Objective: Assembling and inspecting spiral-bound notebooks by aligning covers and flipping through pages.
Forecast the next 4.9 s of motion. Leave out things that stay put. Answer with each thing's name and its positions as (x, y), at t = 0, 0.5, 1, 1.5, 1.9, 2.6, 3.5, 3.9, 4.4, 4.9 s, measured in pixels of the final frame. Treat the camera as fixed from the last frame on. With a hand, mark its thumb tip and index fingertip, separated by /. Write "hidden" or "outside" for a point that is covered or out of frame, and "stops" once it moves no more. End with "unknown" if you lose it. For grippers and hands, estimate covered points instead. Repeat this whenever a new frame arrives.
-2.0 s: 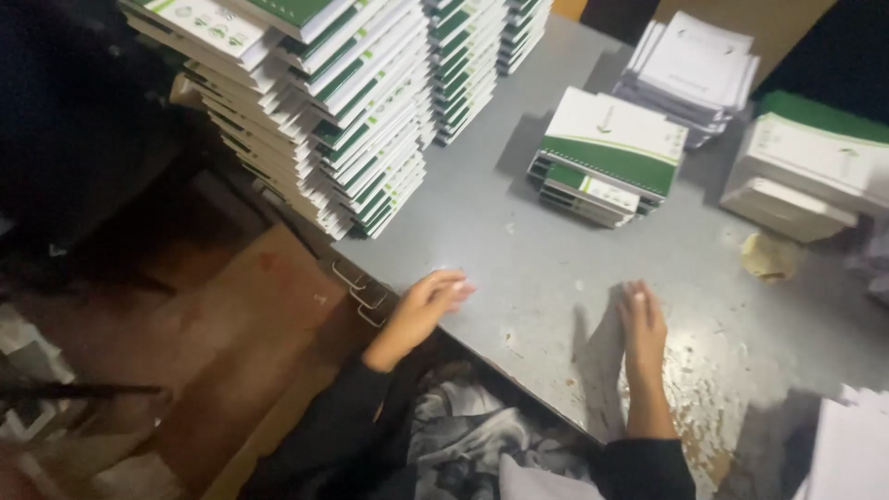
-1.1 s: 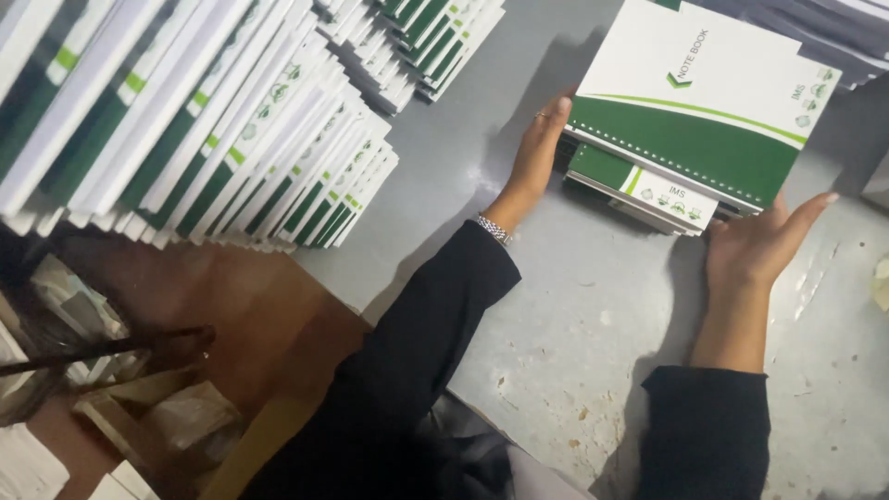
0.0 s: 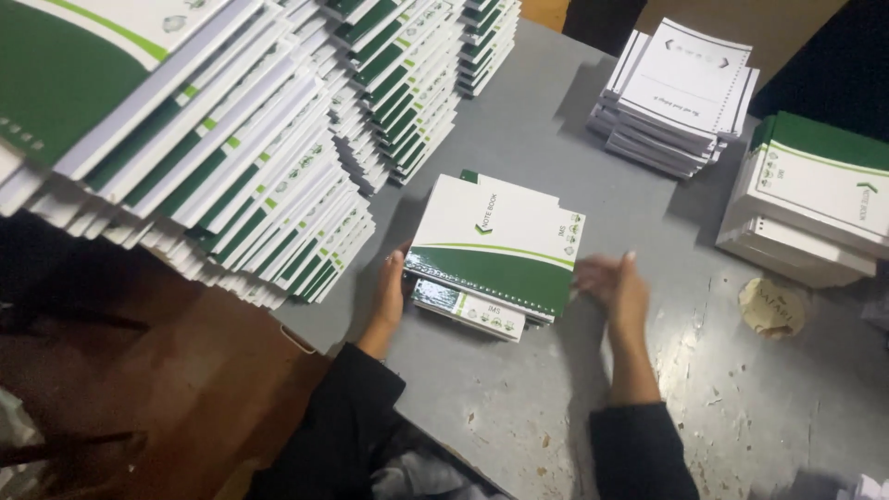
stack of green and white notebooks: (489, 264) (523, 277) stops
stack of white page blocks: (676, 94) (676, 94) (676, 94) (676, 94) (676, 94) (676, 94) (676, 94) (696, 105) (683, 101) (677, 101)
green and white front cover: (495, 246) (533, 265) stops
left hand: (401, 247)/(419, 236) (377, 257)/(407, 244) (380, 257)/(405, 246) (379, 254)/(405, 245) (362, 264)/(379, 256) (486, 184)/(477, 163) (620, 40)/(607, 87) (635, 49)/(632, 70) (649, 66)/(634, 89) (648, 64)/(636, 93)
right hand: (629, 254)/(586, 259) (678, 199)/(714, 188) (688, 187)/(693, 184) (687, 194)/(701, 184) (676, 186)/(679, 182) (678, 184)/(694, 172) (694, 187)/(706, 173) (724, 176)/(711, 185) (735, 163)/(686, 180) (734, 196)/(662, 205)

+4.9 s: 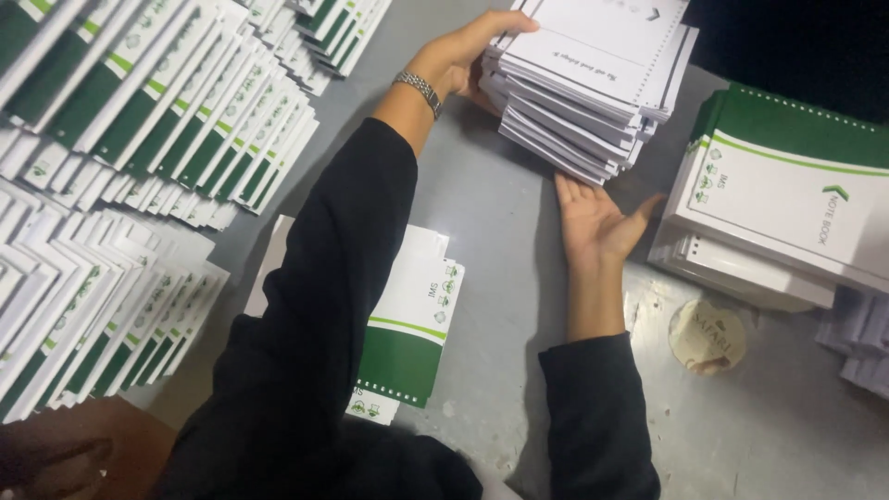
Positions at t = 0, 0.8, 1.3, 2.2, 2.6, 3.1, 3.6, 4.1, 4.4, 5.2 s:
stack of white page blocks: (590, 72) (556, 98) (558, 101) (555, 146) (561, 190) (583, 265) outside outside outside outside
left hand: (537, 27)/(534, 63) (508, 40)/(505, 75) (521, 30)/(535, 72) (560, 102)/(506, 109) (556, 177)/(507, 166) (545, 253)/(497, 207) outside/(798, 438) outside outside outside
right hand: (664, 196)/(591, 193) (659, 169)/(607, 206) (660, 159)/(600, 164) (658, 186)/(595, 187) (627, 250)/(590, 243) (662, 393)/(633, 326) outside outside outside outside

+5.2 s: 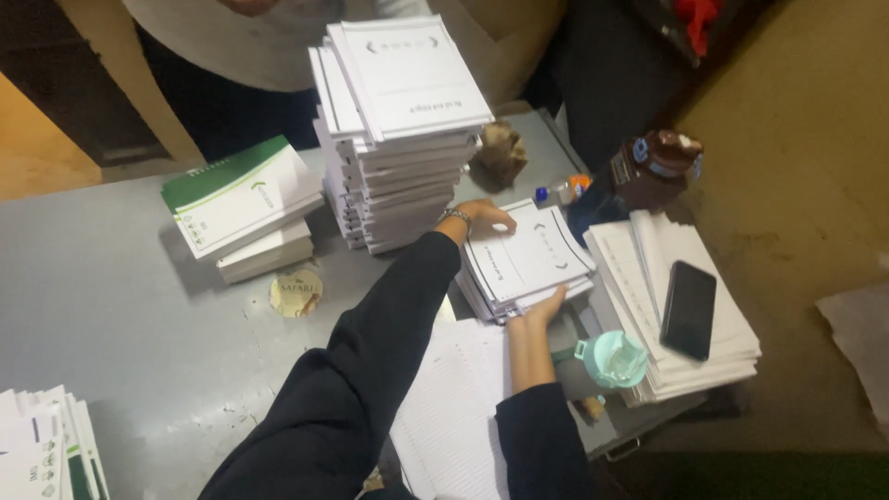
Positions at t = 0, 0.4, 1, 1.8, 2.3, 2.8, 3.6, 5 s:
stack of white page blocks: (525, 258) (526, 261) outside stops
green and white front cover: (31, 458) (31, 458) (31, 458) (31, 458) outside outside outside outside
left hand: (519, 235)/(503, 222) (512, 237)/(492, 204) (297, 422)/(303, 389) outside outside outside outside outside
right hand: (569, 271)/(546, 263) (547, 290)/(564, 314) (432, 452)/(449, 391) outside (55, 487)/(80, 454) (36, 476)/(86, 438) outside outside

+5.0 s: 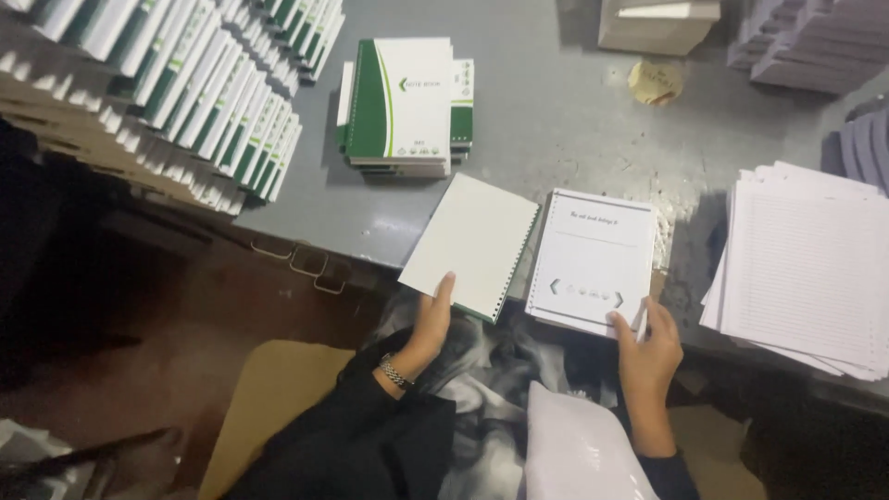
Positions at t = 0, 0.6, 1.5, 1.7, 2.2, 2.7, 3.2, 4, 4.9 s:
green and white front cover: (469, 247) (469, 227) stops
block of punched notebook pages: (593, 262) (584, 268) (524, 260) (496, 282) (483, 284) (525, 305) (631, 255) (628, 278) (551, 268)
plain white back cover: hidden hidden (479, 270) (575, 233) (605, 253) (616, 248) stops
left hand: (455, 262)/(445, 262) (481, 309)/(492, 343) (441, 237)/(485, 231) (429, 234)/(480, 227) (405, 235)/(459, 226) (496, 299)/(490, 275) (572, 264)/(573, 255) (574, 264)/(575, 253) (535, 295)/(510, 274)
right hand: (616, 313)/(648, 295) (605, 313)/(638, 298) (491, 326)/(475, 298) (622, 294)/(624, 287) (606, 281)/(623, 271) (561, 312)/(576, 286) (651, 282)/(666, 255) (642, 291)/(653, 270) (574, 299)/(586, 283)

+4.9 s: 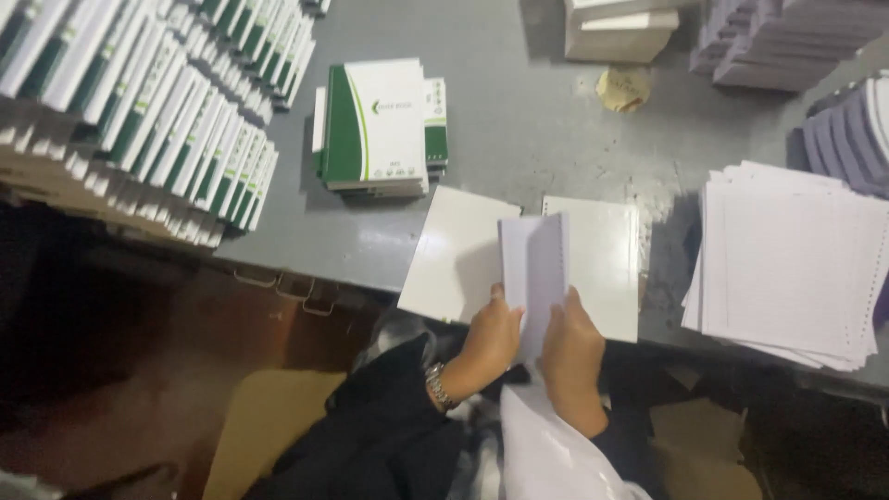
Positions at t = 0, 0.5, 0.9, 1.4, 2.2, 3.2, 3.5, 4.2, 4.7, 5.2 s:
block of punched notebook pages: (535, 278) (536, 283) (514, 279) (512, 269) (511, 263) stops
left hand: (520, 306)/(495, 285) (498, 294)/(488, 269) (465, 259)/(450, 230) (522, 246)/(522, 254) (530, 261)/(531, 272) (534, 263)/(534, 256) (530, 261)/(534, 253) (530, 262)/(532, 254) (515, 247)/(524, 231) (532, 260)/(533, 252)
right hand: (559, 307)/(570, 290) (561, 312)/(578, 297) (539, 288)/(557, 278) (565, 253)/(536, 239) (530, 273)/(551, 238) stops

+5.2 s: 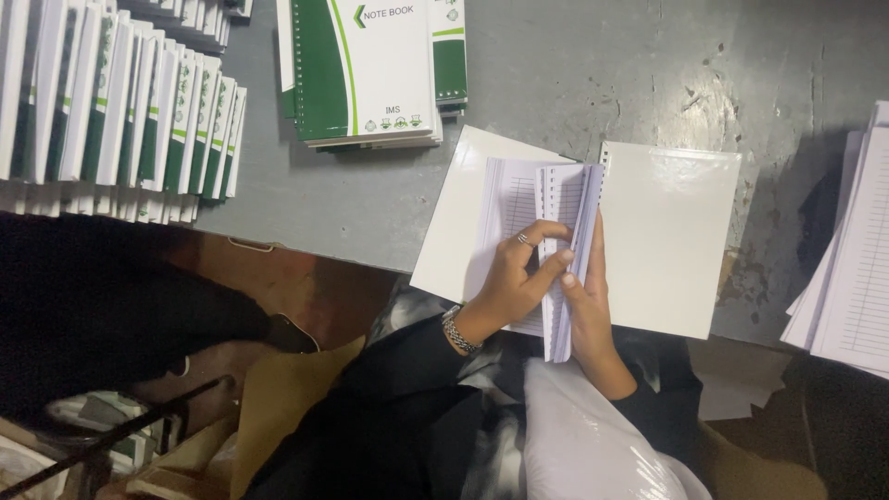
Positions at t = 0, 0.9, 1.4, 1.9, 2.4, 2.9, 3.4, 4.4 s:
green and white front cover: (461, 211) (461, 211) (461, 211) (461, 211) (461, 211) (461, 211) (488, 215) (448, 257)
block of punched notebook pages: (542, 250) (541, 251) (527, 252) (527, 282) (542, 259) (540, 295) outside (755, 291)
loose lined sheets: hidden hidden (577, 316) (814, 482) outside stops
left hand: (571, 252)/(573, 238) (572, 250)/(573, 236) (528, 231)/(533, 223) (452, 246)/(474, 260) (487, 310)/(491, 315) (527, 345)/(527, 359) (583, 309)/(626, 244) (502, 342)/(474, 233)
right hand: (564, 267)/(600, 211) (564, 269)/(602, 211) (548, 316)/(578, 262) (820, 328)/(878, 312) outside (560, 371)/(538, 347) outside (807, 376)/(855, 349)

